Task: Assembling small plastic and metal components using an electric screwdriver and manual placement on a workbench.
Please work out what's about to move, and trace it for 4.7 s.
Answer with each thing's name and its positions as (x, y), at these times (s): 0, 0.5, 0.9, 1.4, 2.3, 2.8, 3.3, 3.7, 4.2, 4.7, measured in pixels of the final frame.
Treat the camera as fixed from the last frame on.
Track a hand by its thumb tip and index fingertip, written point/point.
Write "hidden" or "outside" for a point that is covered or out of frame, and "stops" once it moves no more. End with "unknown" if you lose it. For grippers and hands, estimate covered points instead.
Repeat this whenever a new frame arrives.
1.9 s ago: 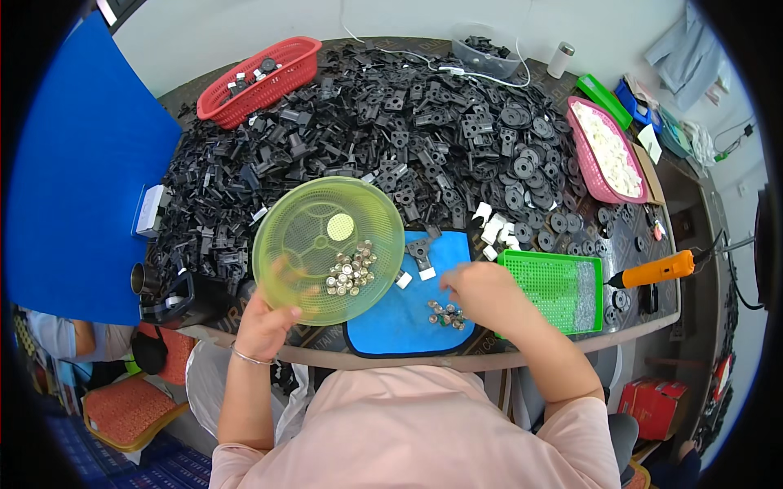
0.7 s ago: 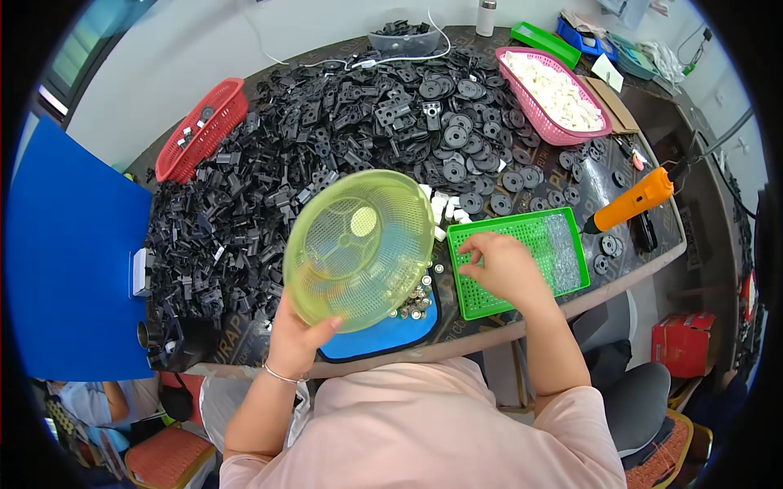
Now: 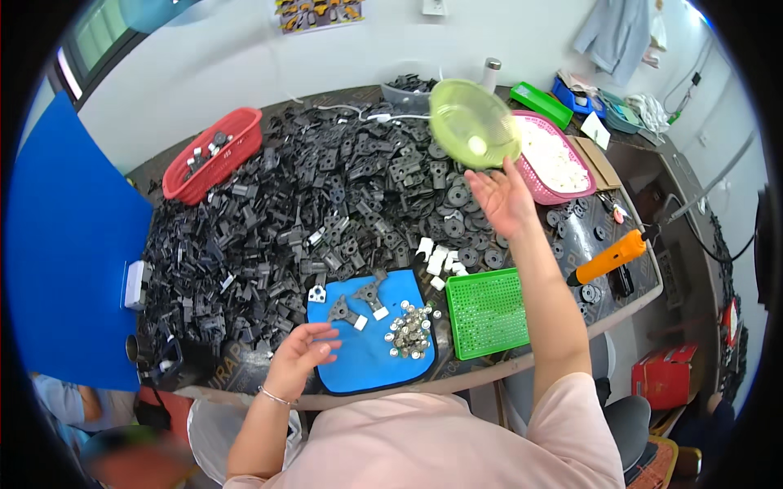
yellow-green plastic colander: (473, 123) (460, 112) stops
bunch of round metal inserts: (411, 330) (404, 335) (398, 338) stops
black plastic bracket: hidden hidden hidden hidden hidden hidden (304, 290) (333, 302) (336, 308) (344, 311)
black plastic plate with holes: hidden hidden hidden hidden hidden hidden hidden hidden (390, 240) (415, 216)
left hand: (327, 347)/(327, 325) (373, 367)/(371, 345) (399, 391)/(410, 368) (372, 353)/(375, 337) (349, 326)/(342, 307) (323, 280)/(308, 259) (303, 298)/(295, 283) (311, 296)/(324, 291) (315, 302)/(327, 297) (324, 305)/(337, 301)
right hand: (507, 157)/(483, 163) (413, 310)/(408, 302) (416, 320)/(411, 316) (404, 315)/(400, 309) (376, 292)/(380, 281) (336, 269)/(339, 253) (364, 240)/(371, 221) (390, 233)/(393, 221) (399, 249)/(384, 229) (410, 229)/(413, 200)

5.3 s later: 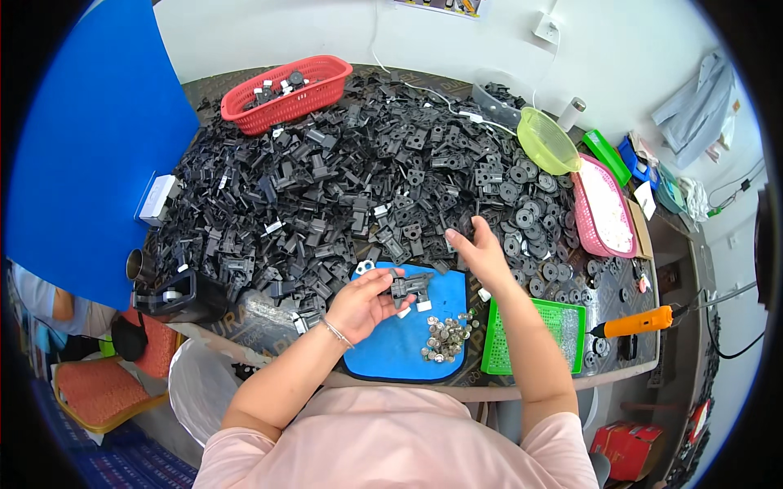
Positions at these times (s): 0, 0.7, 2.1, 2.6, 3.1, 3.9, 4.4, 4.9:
black plastic bracket: (407, 286) (402, 288) (375, 319) (354, 306) (368, 330) stops
black plastic plate with holes: (462, 232) (418, 282) (378, 317) (357, 304) (370, 329) stops
left hand: (388, 275)/(400, 273) (395, 289)/(399, 278) (369, 324)/(372, 308) (348, 312)/(349, 295) (366, 338)/(373, 319) (385, 346)/(396, 330) (365, 307)/(360, 286) (372, 247)/(370, 228)
right hand: (449, 234)/(459, 232) (395, 293)/(412, 245) (441, 303)/(448, 290) (492, 277)/(491, 273) (396, 338)/(393, 334) (429, 326)/(423, 315) (402, 314)/(401, 302) (398, 259)/(406, 241)

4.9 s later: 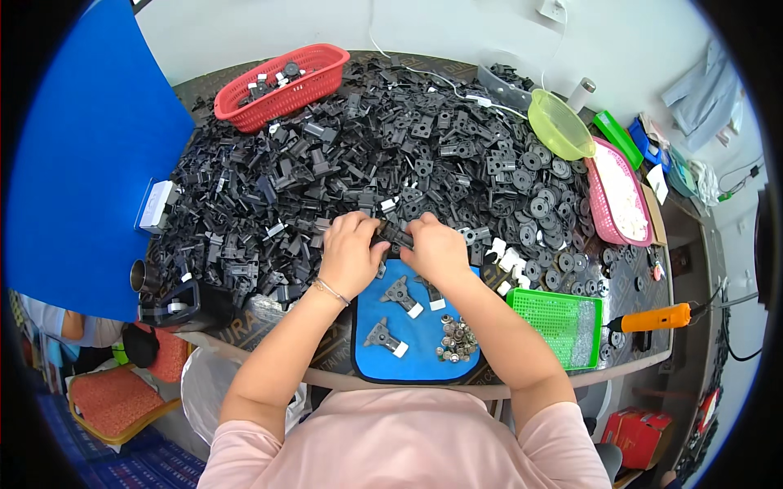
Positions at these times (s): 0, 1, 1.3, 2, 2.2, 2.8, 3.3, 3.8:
black plastic bracket: hidden (353, 263) (365, 269) (378, 279) (400, 287) (387, 294) (395, 331) (412, 336)
black plastic plate with holes: (396, 236) (382, 250) (377, 266) (382, 277) (404, 285) (390, 292) (397, 330) (412, 335)
left hand: (377, 245)/(374, 225) (340, 263)/(343, 253) (344, 259)/(360, 253) (371, 287)/(369, 267) (390, 296)/(390, 278) (378, 302)/(378, 285) (397, 341)/(402, 321) (410, 345)/(417, 327)
right hand: (405, 254)/(413, 235) (397, 252)/(393, 241) (389, 269)/(391, 258) (392, 281)/(389, 270) (412, 293)/(411, 285) (505, 291)/(508, 280) (425, 339)/(418, 324) (421, 344)/(419, 330)

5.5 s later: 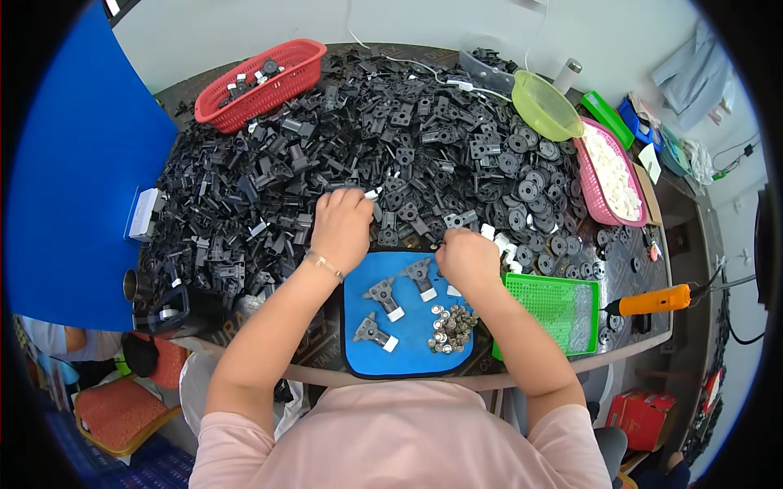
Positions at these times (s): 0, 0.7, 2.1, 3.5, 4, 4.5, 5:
black plastic bracket: hidden hidden (393, 280) (390, 314) (389, 312) (385, 313) (407, 327)
black plastic plate with holes: hidden (450, 233) (418, 269) (392, 311) (392, 310) (387, 310) (408, 326)
white plastic cap: hidden hidden hidden hidden (493, 247) (472, 278) (426, 327)
left hand: (368, 219)/(370, 206) (383, 238)/(390, 224) (390, 281)/(396, 258) (388, 322)/(391, 303) (387, 320)/(390, 300) (379, 320)/(381, 298) (406, 336)/(411, 317)
right hand: (445, 251)/(453, 246) (452, 228)/(445, 231) (417, 273)/(423, 251) (498, 267)/(503, 258) (491, 259)/(499, 241) (470, 287)/(473, 266) (422, 336)/(416, 310)

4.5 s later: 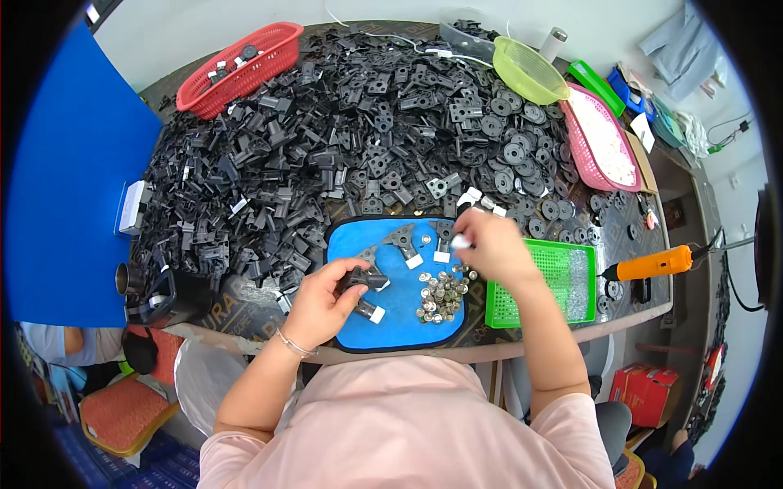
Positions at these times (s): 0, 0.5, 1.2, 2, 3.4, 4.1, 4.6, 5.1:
black assembly with white cap: (368, 256) (368, 256) (368, 256) (345, 257) stops
black plastic bracket: (368, 280) (394, 295) (390, 284) (387, 271) stops
black plastic plate with holes: (371, 278) (395, 294) (391, 283) (387, 271) stops
white plastic cap: (460, 242) (414, 296) (407, 295) (398, 294) stops
black plastic bracket: hidden hidden hidden hidden hidden hidden (342, 189) (389, 325)
black plastic plate with holes: hidden hidden hidden hidden hidden (411, 189) (426, 227) (405, 318)
left hand: (365, 290)/(366, 267) (394, 306)/(399, 286) (409, 315)/(419, 292) (361, 288)/(357, 266) (375, 180)/(372, 160) (307, 193)/(310, 171) (346, 203)/(338, 176) (400, 347)/(405, 287)
right hand: (460, 253)/(462, 231) (412, 307)/(405, 280) (415, 303)/(414, 277) (404, 285)/(413, 270) (458, 196)/(456, 181) (417, 204)/(420, 185) (439, 242)/(436, 221) (419, 329)/(421, 302)

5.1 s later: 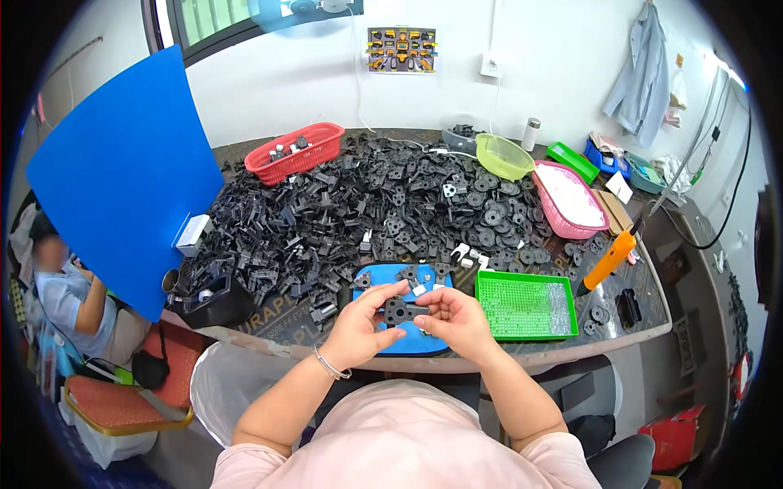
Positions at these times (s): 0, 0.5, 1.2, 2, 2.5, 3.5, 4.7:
black plastic bracket: (394, 313) (404, 330) (371, 327) (373, 269) (390, 278) (389, 274) (387, 272)
black plastic plate with holes: (406, 312) (409, 327) (374, 325) (374, 268) (390, 277) stops
white plastic cap: hidden hidden (468, 267) (384, 286) (387, 288) (395, 292) (395, 286)
left hand: (402, 335)/(406, 283) (401, 338)/(406, 311) (366, 335)/(368, 320) (374, 276)/(375, 263) (383, 282)/(386, 275) (382, 282)/(383, 268) (387, 318)/(383, 298)
right hand: (416, 323)/(418, 304) (416, 340)/(416, 325) (471, 269)/(471, 261) (389, 289)/(389, 282) (390, 295)/(390, 285) (433, 294)/(429, 272) (424, 282)/(423, 278)

